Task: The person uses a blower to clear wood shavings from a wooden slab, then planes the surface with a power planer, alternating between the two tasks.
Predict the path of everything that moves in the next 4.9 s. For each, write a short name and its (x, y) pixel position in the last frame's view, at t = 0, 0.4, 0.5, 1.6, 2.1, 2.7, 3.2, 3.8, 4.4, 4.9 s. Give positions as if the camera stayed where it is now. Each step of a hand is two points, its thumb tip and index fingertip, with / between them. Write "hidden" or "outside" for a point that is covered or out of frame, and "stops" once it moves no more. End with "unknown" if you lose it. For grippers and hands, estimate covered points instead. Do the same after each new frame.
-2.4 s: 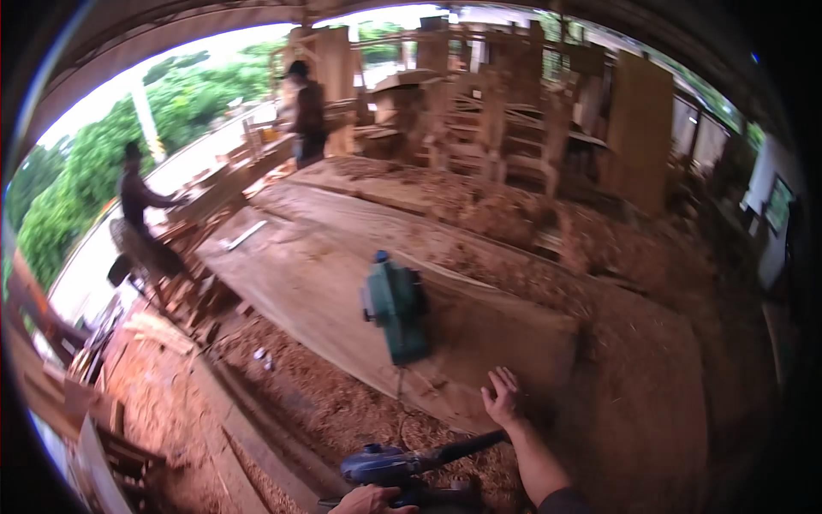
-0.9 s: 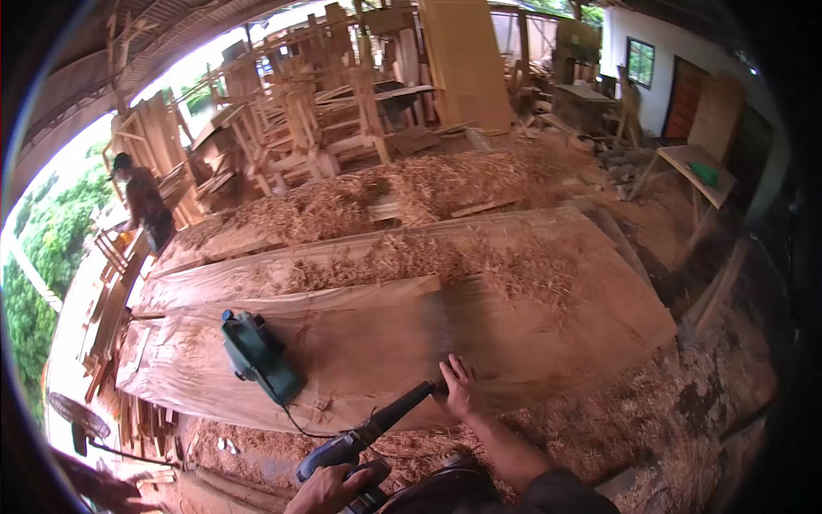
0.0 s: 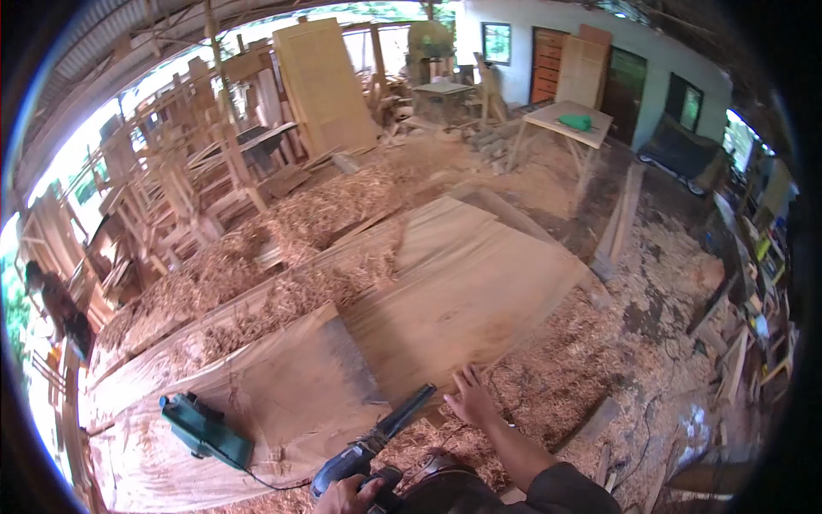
blue electric blower with black nozzle: (349, 468) (374, 456) (368, 443) (394, 469) (442, 439) (486, 404) (497, 408) (543, 407) (554, 411) (519, 432)
left hand: (376, 480)/(371, 489) (399, 480)/(395, 479) (384, 466)/(389, 459) outside/(448, 507) unknown
right hand: (447, 397)/(457, 373) (479, 405)/(485, 402) (456, 444)/(460, 438) (397, 474)/(402, 456) unknown

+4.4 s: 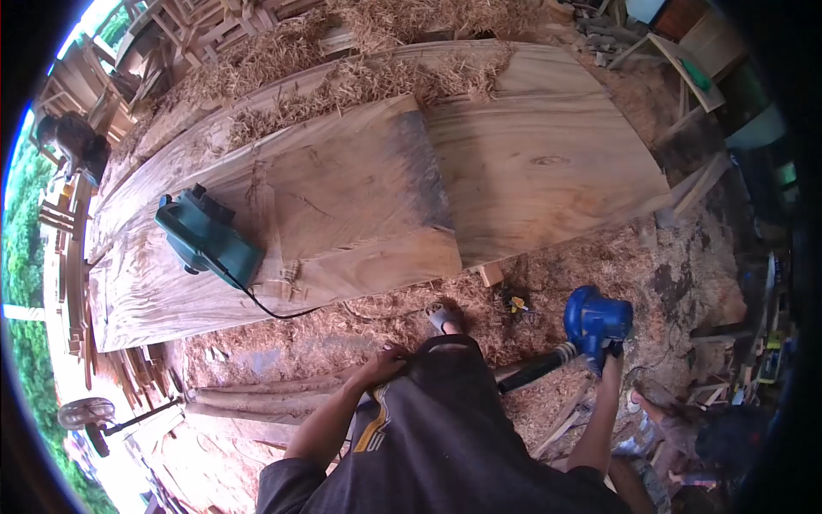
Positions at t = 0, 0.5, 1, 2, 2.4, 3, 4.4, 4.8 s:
blue electric blower with black nozzle: (595, 324) (563, 327) (550, 332) (595, 190) (575, 123) (568, 112) hidden hidden
left hand: (405, 364)/(407, 356) (416, 357)/(412, 353) (517, 374)/(521, 330) (485, 247)/(479, 253) (393, 356)/(389, 362) (280, 315)/(287, 321) (167, 279)/(157, 275) (147, 294)/(139, 296)
right hand: (606, 343)/(609, 335) (565, 358)/(557, 358) (553, 356)/(545, 355) (623, 194)/(621, 196) (604, 118)/(599, 126) (595, 121)/(598, 119) (266, 284)/(263, 254) (255, 289)/(259, 255)

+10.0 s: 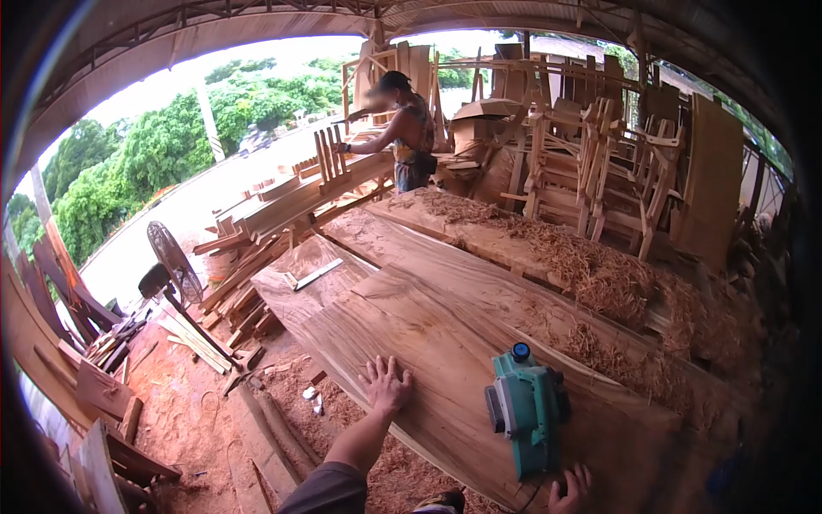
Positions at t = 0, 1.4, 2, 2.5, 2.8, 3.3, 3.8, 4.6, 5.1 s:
teal power planer: (528, 409) (535, 430) (557, 491) (601, 433) outside (610, 410) (543, 507) (606, 422) (559, 486)
right hand: (558, 480)/(569, 470) (537, 419)/(546, 419) (560, 495)/(569, 499) (617, 432)/(619, 431) outside (622, 400)/(632, 403) outside (615, 421)/(630, 419) (550, 509)/(569, 503)

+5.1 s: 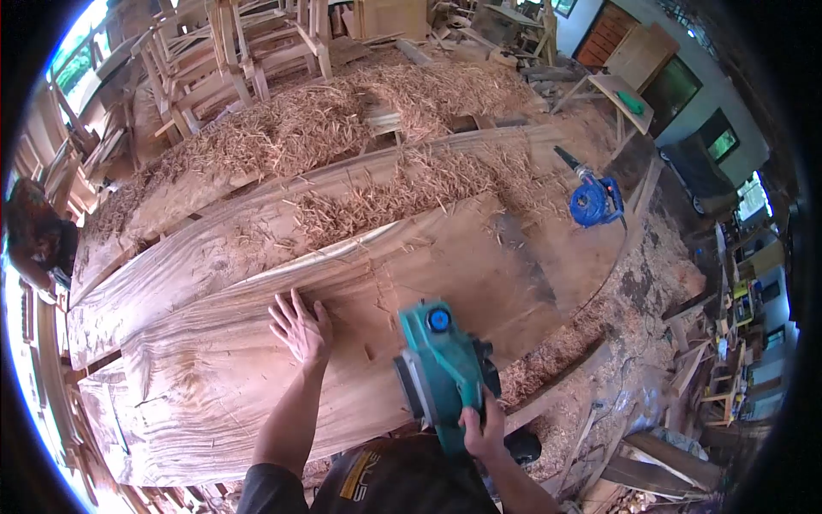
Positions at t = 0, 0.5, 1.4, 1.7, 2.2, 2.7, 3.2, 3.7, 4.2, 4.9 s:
teal power planer: (444, 370) (415, 285) (398, 276) (439, 375) (421, 341) (415, 331) (393, 295) (441, 390) (415, 334) (449, 411)
right hand: (466, 410)/(474, 385) (428, 287)/(435, 267) (411, 277)/(415, 261) (469, 409)/(469, 390) (453, 367)/(452, 349) (438, 353)/(441, 334) (411, 307)/(417, 295) (470, 431)/(475, 411) (442, 353)/(441, 343) (476, 448)/(479, 430)

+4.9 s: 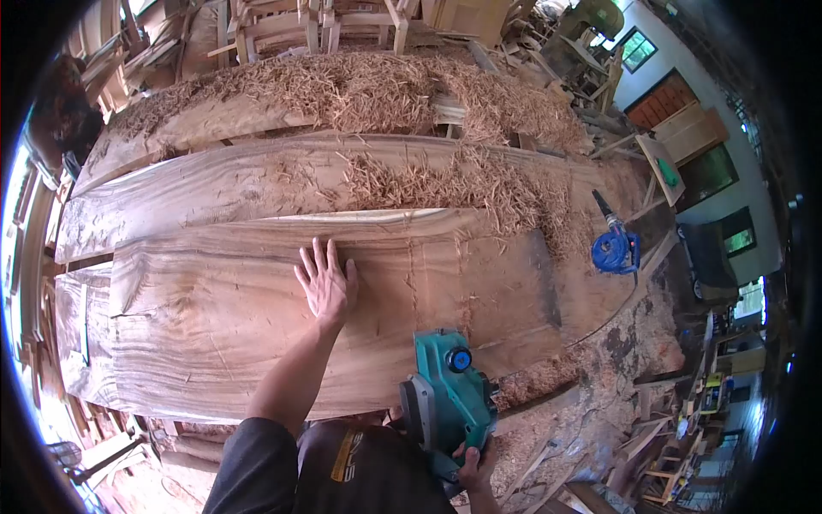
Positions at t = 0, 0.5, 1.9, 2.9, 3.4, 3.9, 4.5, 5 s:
teal power planer: (450, 402) (443, 264) (440, 349) (444, 340) (437, 293) (440, 334) (443, 362) (435, 266)
right hand: (469, 444)/(472, 427) (463, 268)/(460, 269) (448, 384)/(458, 370) (461, 372)/(463, 360) (457, 305)/(458, 302) (447, 372)/(480, 353) (463, 398)/(476, 378) (459, 273)/(457, 269)

